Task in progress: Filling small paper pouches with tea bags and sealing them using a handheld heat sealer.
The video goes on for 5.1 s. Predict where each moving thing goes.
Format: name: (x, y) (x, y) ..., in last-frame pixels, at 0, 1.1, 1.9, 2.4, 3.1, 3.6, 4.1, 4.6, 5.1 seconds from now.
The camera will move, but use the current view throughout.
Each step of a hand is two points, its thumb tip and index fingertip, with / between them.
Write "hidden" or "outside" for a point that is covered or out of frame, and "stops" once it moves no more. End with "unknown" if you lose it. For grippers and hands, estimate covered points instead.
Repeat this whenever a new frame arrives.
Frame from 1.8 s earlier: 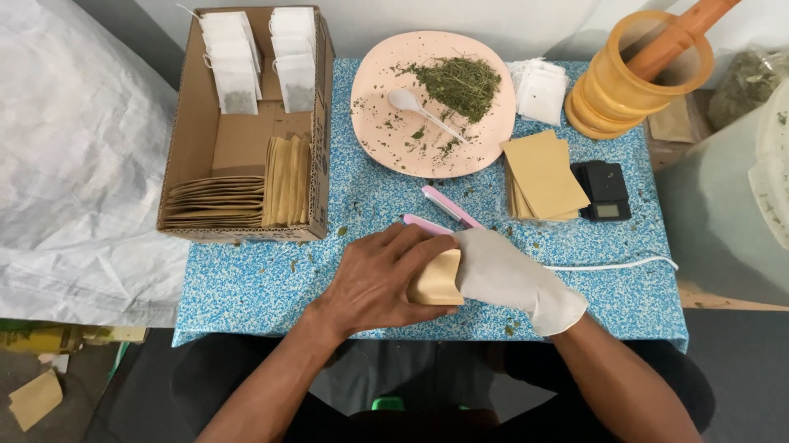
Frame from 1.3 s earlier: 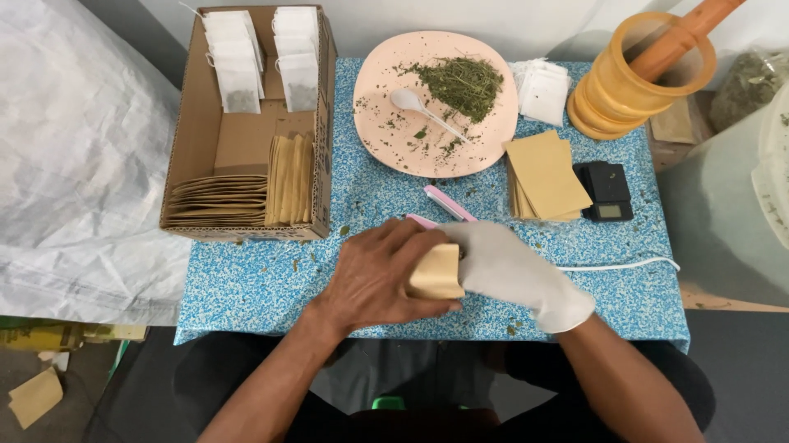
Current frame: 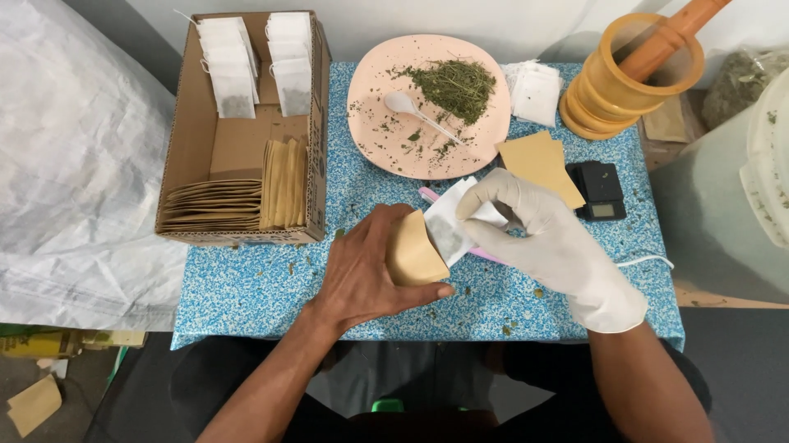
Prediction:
brown paper pouch: (413, 250) (402, 235) (399, 230) (394, 228) (405, 267) (404, 273) (409, 271) (409, 273) (415, 279)
white filled tea bag: (454, 221) (435, 212) (422, 216) (419, 218) hidden hidden hidden hidden hidden
left hand: (445, 294)/(409, 213) (439, 266)/(389, 201) (433, 251)/(391, 198) (419, 245)/(390, 201) (422, 289)/(445, 245) (386, 291)/(445, 243) (390, 285)/(440, 239) (399, 284)/(441, 242) (403, 287)/(442, 252)
right hand: (470, 230)/(466, 222) (442, 222)/(433, 153) (428, 221)/(414, 209) (410, 231)/(402, 219) (439, 273)/(435, 275) (423, 280)/(429, 281) (433, 279)/(425, 273) (429, 279)/(424, 273) (434, 282)/(398, 233)

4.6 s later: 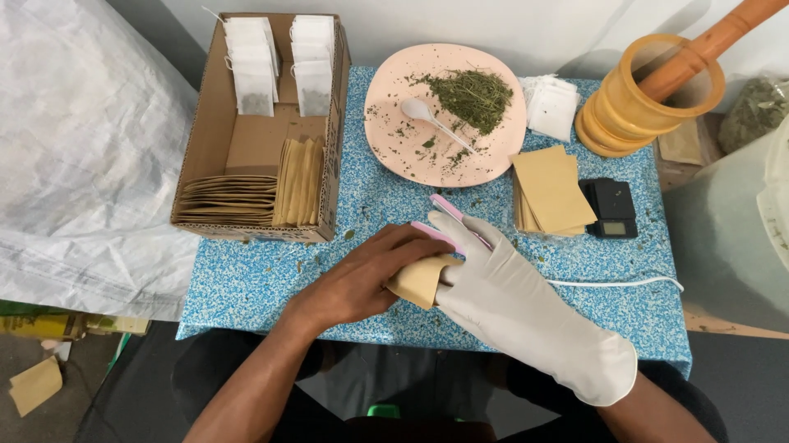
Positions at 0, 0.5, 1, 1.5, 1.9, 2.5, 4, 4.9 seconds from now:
brown paper pouch: (417, 279) (422, 285) (425, 281) (426, 270) (429, 271) (427, 277) (429, 235) (419, 204)
left hand: (405, 289)/(450, 250) (409, 293)/(450, 260) (419, 299)/(452, 253) (377, 272)/(433, 231) (392, 275)/(437, 235) (404, 280)/(443, 246) (421, 266)/(430, 229) (412, 226)/(416, 233)
right hand: (437, 286)/(432, 280) (441, 290)/(409, 238) (450, 278)/(425, 233) (471, 286)/(459, 274) (457, 289)/(458, 265) (458, 281)/(425, 241) (496, 246)/(474, 209) (421, 253)/(428, 247)

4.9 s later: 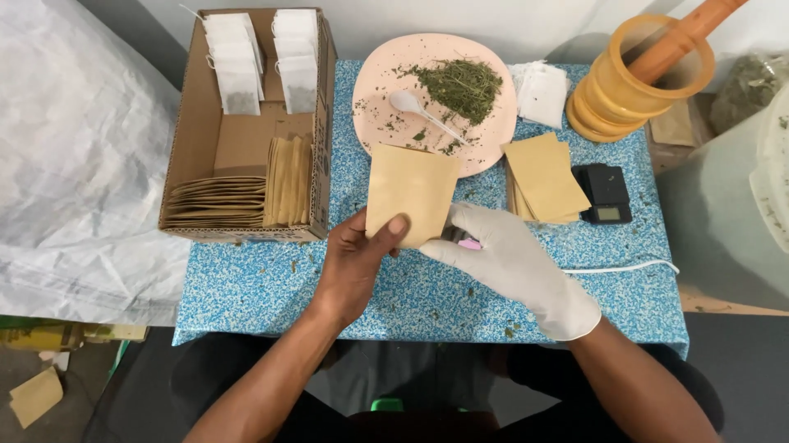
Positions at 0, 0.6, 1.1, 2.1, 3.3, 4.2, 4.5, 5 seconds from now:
brown paper pouch: (411, 197) (421, 203) (423, 227) (421, 243) (423, 264) (417, 265) (411, 258) (423, 234)
left hand: (404, 219)/(409, 226) (417, 220)/(422, 220) (429, 234)/(431, 239) (400, 231)/(403, 240) (400, 234)/(405, 234) (390, 224)/(399, 210) (386, 215)/(395, 200) (425, 235)/(433, 223)
right hand: (414, 246)/(422, 240) (414, 240)/(422, 254) (419, 238)/(433, 263) (421, 243)/(465, 285) (431, 240)/(430, 249) (435, 233)/(419, 205) (435, 229)/(421, 199) (446, 214)/(434, 180)

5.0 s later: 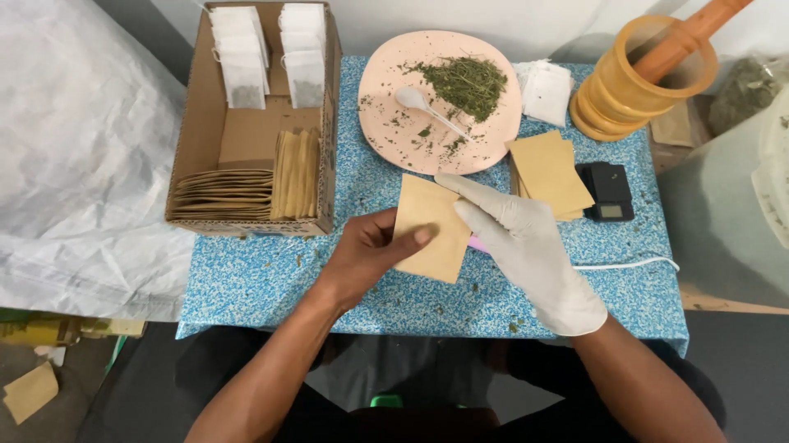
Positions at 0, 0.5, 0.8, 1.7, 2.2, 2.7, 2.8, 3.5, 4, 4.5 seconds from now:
brown paper pouch: (432, 228) (403, 211) (401, 210) (399, 207) (424, 234) stops
pink handheld heat sealer: (475, 236) (475, 236) (454, 236) (490, 215) (454, 186) (494, 155) (498, 150) (496, 146) (477, 169) (496, 163)
left hand: (434, 228)/(441, 217) (404, 209)/(409, 209) (400, 206)/(405, 211) (391, 213)/(403, 203) (418, 236)/(431, 223) (422, 236)/(433, 223) (423, 236)/(434, 220) (423, 236)/(427, 201) (415, 228)/(425, 207) (416, 223)/(424, 211)
right hand: (454, 207)/(442, 174) (458, 248)/(478, 203) (459, 252)/(480, 203) (520, 231)/(507, 206) (460, 238)/(461, 211) (456, 232)/(456, 217) (457, 232)/(454, 215) (451, 230)/(452, 223) (448, 237)/(446, 228) (448, 232)/(464, 235)

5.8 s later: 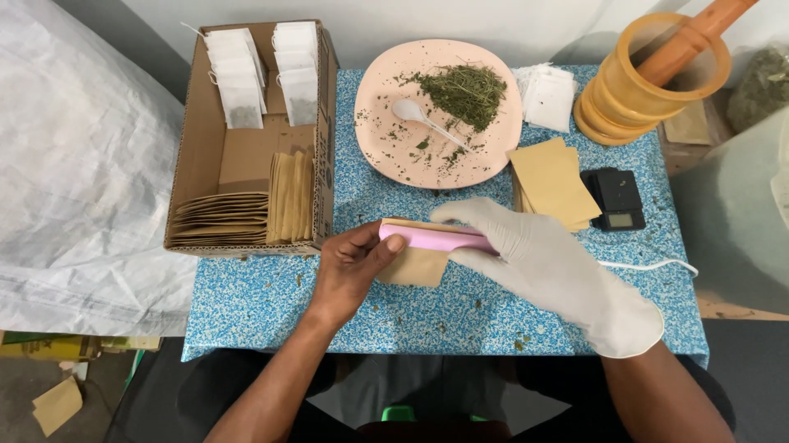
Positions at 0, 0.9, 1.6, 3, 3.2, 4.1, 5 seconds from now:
right hand: (453, 257)/(430, 220) (444, 256)/(407, 215) (455, 261)/(430, 185) (462, 258)/(446, 230) (460, 258)/(443, 235) (449, 252)/(400, 225) (447, 263)/(422, 193)

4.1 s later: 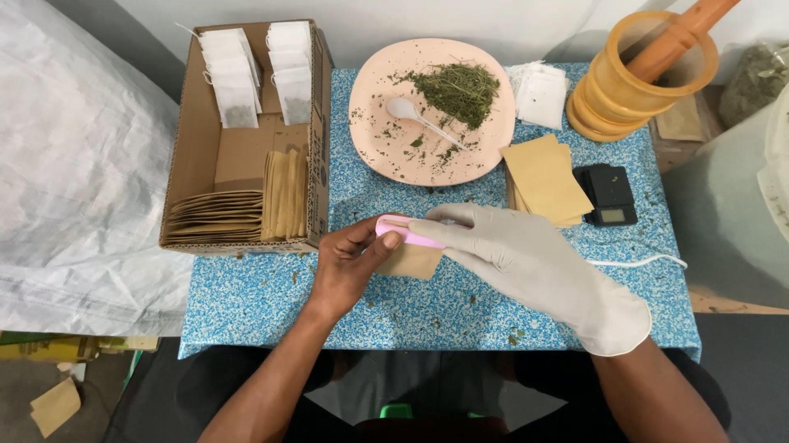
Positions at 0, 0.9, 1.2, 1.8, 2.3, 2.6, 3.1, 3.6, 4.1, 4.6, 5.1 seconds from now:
left hand: (394, 238)/(405, 218) (401, 242)/(410, 222) (401, 244)/(409, 220) (402, 246)/(400, 264) (399, 245)/(399, 265) (400, 245)/(395, 269) (400, 245)/(401, 264) (396, 242)/(412, 249) (394, 240)/(391, 268) (392, 238)/(407, 250) (390, 230)/(406, 239)
right hand: (440, 246)/(392, 221) (439, 258)/(415, 189) (441, 258)/(446, 246) (441, 252)/(459, 256) (440, 254)/(438, 246) (439, 254)/(439, 247) (441, 253)/(437, 246) (441, 250)/(445, 249) (438, 250)/(445, 251) (442, 248)/(432, 225) (441, 244)/(432, 221)

